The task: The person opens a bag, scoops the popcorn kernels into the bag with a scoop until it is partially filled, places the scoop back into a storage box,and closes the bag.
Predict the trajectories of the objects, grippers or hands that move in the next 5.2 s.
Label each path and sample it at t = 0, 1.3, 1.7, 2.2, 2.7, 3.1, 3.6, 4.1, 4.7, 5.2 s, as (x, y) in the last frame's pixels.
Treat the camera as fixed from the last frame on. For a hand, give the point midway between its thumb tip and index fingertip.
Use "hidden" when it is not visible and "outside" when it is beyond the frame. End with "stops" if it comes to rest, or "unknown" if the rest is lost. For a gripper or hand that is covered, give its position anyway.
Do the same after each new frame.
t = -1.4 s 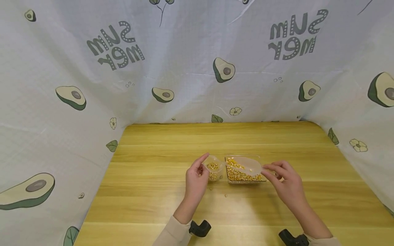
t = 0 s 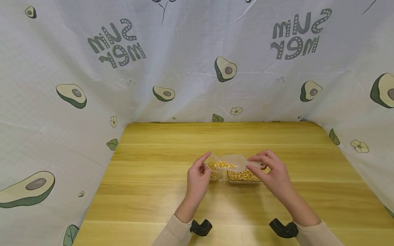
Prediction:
translucent plastic scoop: (234, 163) (238, 163) (243, 162) (253, 160) (255, 165) (253, 168) (252, 168) (261, 171) stops
right hand: (256, 166) (258, 164) (264, 164) (276, 163) (276, 168) (274, 171) (275, 172) (273, 167) (239, 166) (233, 165)

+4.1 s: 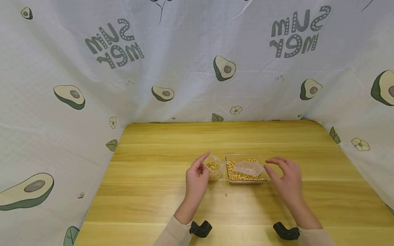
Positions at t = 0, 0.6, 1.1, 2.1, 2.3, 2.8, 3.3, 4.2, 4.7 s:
right hand: (273, 166) (239, 165) (233, 165) (236, 161) (236, 159) (231, 160) (227, 165) (221, 166) (221, 166)

